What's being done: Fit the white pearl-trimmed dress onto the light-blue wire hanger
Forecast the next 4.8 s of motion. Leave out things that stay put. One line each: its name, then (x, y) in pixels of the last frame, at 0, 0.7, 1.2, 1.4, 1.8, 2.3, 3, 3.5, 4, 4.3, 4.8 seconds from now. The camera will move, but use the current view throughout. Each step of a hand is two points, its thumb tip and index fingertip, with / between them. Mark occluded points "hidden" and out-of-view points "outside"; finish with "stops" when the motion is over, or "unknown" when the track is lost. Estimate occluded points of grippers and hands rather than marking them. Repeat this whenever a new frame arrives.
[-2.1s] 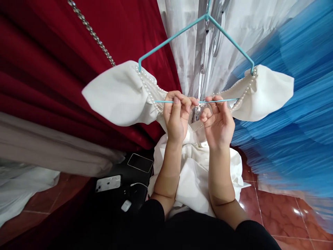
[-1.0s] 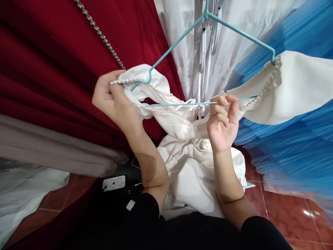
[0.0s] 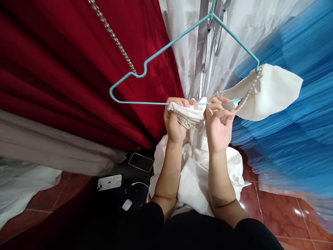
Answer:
white pearl-trimmed dress: (195, 147) (196, 147) (195, 148) (194, 148) (194, 146) (195, 148) (191, 147) (184, 147) (194, 148) (200, 149) (201, 149)
light-blue wire hanger: (198, 104) (197, 102) (198, 102) (197, 103) (196, 103) (200, 102) (214, 99) (212, 99) (213, 100) (209, 101) (206, 101)
left hand: (176, 103)/(182, 109) (172, 102)/(181, 107) (172, 103)/(180, 107) (172, 103)/(179, 107) (172, 103)/(180, 108) (173, 99)/(179, 105) (145, 113)/(146, 106) (132, 78)/(133, 70) (186, 98)/(193, 102) (168, 92)/(178, 105) (172, 94)/(173, 105)
right hand: (232, 111)/(228, 101) (249, 114)/(246, 110) (279, 98)/(248, 103) (269, 90)/(251, 90) (261, 73)/(262, 70) (261, 100)/(266, 96) (233, 101)/(228, 98) (235, 101)/(231, 98) (236, 99)/(227, 99) (231, 102)/(225, 102) (251, 100)/(256, 102)

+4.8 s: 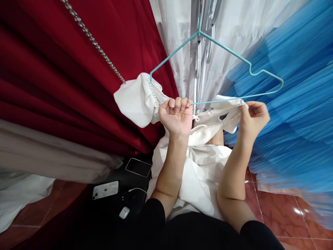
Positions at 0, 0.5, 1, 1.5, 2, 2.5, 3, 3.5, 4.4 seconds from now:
white pearl-trimmed dress: (198, 150) (198, 148) (194, 149) (190, 148) (185, 146) (183, 148) (188, 147) (191, 147) (195, 147)
light-blue wire hanger: (200, 103) (200, 104) (194, 105) (198, 104) (193, 103) (190, 105) (184, 108) (180, 106) (194, 106)
left hand: (167, 97)/(169, 108) (163, 97)/(167, 111) (160, 96)/(166, 111) (178, 114)/(186, 106) (157, 88)/(142, 74) (104, 99)/(100, 94) (177, 115)/(177, 106) (170, 108)/(170, 107) (176, 106)/(175, 106)
right hand: (242, 102)/(247, 103) (275, 68)/(275, 64) (208, 106)/(204, 108) (224, 103)/(217, 104) (218, 106)/(223, 103) (221, 103)/(221, 106) (221, 102)/(214, 105) (230, 97)/(243, 87) (224, 116)/(227, 100)

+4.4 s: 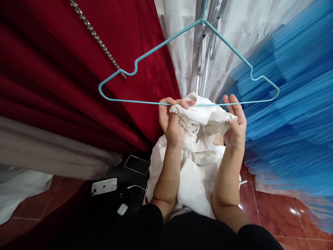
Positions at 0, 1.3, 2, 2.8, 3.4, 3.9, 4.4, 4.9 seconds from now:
white pearl-trimmed dress: (196, 149) (183, 151) (189, 149) (193, 151) (195, 148) (193, 148) (191, 149) (192, 150)
light-blue wire hanger: (196, 106) (210, 105) (209, 103) (208, 109) (198, 106) (191, 106) (192, 104) (194, 109)
left hand: (178, 106)/(177, 105) (131, 79)/(131, 65) (188, 102)/(193, 102) (163, 97)/(171, 117) (156, 94)/(166, 116) (156, 93)/(166, 116) (160, 93)/(170, 114) (175, 131)/(186, 130)
right hand: (227, 118)/(230, 100) (232, 107)/(231, 106) (233, 108)/(230, 106) (258, 104)/(262, 106) (294, 80)/(297, 76) (243, 79)/(243, 83) (218, 101)/(206, 98) (232, 101)/(222, 110)

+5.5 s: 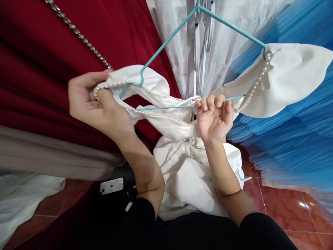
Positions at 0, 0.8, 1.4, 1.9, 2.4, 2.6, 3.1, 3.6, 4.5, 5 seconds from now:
white pearl-trimmed dress: (186, 146) (186, 148) (186, 150) (190, 149) (191, 150) (187, 152) (181, 149) (187, 150) (194, 148) (193, 151)
light-blue wire hanger: (193, 106) (189, 105) (177, 106) (175, 107) (199, 104) (204, 102) (205, 102) (206, 102) (193, 107) (187, 106)
left hand: (106, 85)/(108, 77) (177, 111)/(177, 101) (161, 110)/(165, 108) (158, 109)/(162, 109) (166, 106)/(168, 106) (160, 107)/(159, 104) (110, 87)/(102, 82) (179, 100)/(185, 105) (135, 96)/(159, 115) (131, 99)/(159, 115)
right hand: (231, 96)/(218, 108) (231, 95)/(216, 105) (236, 89)/(250, 76) (277, 84)/(280, 79) (225, 105)/(221, 100) (224, 103)/(221, 104) (230, 101)/(227, 102) (229, 102)/(226, 102) (286, 92)/(291, 92) (247, 68)/(263, 60)

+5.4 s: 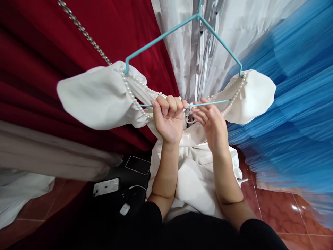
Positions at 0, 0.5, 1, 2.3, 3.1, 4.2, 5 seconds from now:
white pearl-trimmed dress: (194, 150) (191, 150) (183, 147) (188, 148) (192, 149) (182, 152) (183, 152)
light-blue wire hanger: (189, 106) (197, 108) (198, 107) (186, 105) (189, 105) (215, 102) (211, 103)
left hand: (143, 95)/(164, 113) (188, 122)/(197, 119) (153, 93)/(147, 83) (168, 104)/(169, 104) (166, 103)/(168, 102) (139, 113)/(136, 109) (144, 78)/(136, 69)
right hand: (212, 108)/(202, 105) (238, 101)/(224, 107) (240, 99)/(223, 110) (232, 103)/(229, 103) (245, 100)/(248, 99) (226, 108)/(228, 97) (224, 109)/(225, 102)

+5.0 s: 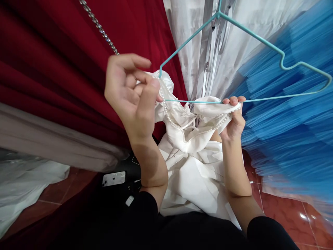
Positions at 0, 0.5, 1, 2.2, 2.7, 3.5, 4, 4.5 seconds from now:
white pearl-trimmed dress: (189, 151) (196, 151) (197, 148) (194, 149) (190, 150) (188, 146) (194, 147) (195, 148)
light-blue wire hanger: (219, 103) (215, 102) (204, 106) (200, 103) (203, 108) (202, 105) (197, 103) (187, 107)
left hand: (154, 76)/(147, 68) (173, 90)/(183, 100) (156, 90)/(167, 106) (166, 91)/(175, 103) (169, 118)/(168, 111) (147, 105)/(141, 104) (178, 102)/(178, 102) (165, 101)/(164, 100)
right hand: (233, 109)/(233, 101) (232, 108)/(235, 100) (296, 94)/(304, 97) (241, 97)/(229, 104) (244, 103)/(239, 107) (250, 98)/(229, 103) (237, 100)/(219, 97) (268, 75)/(260, 64)

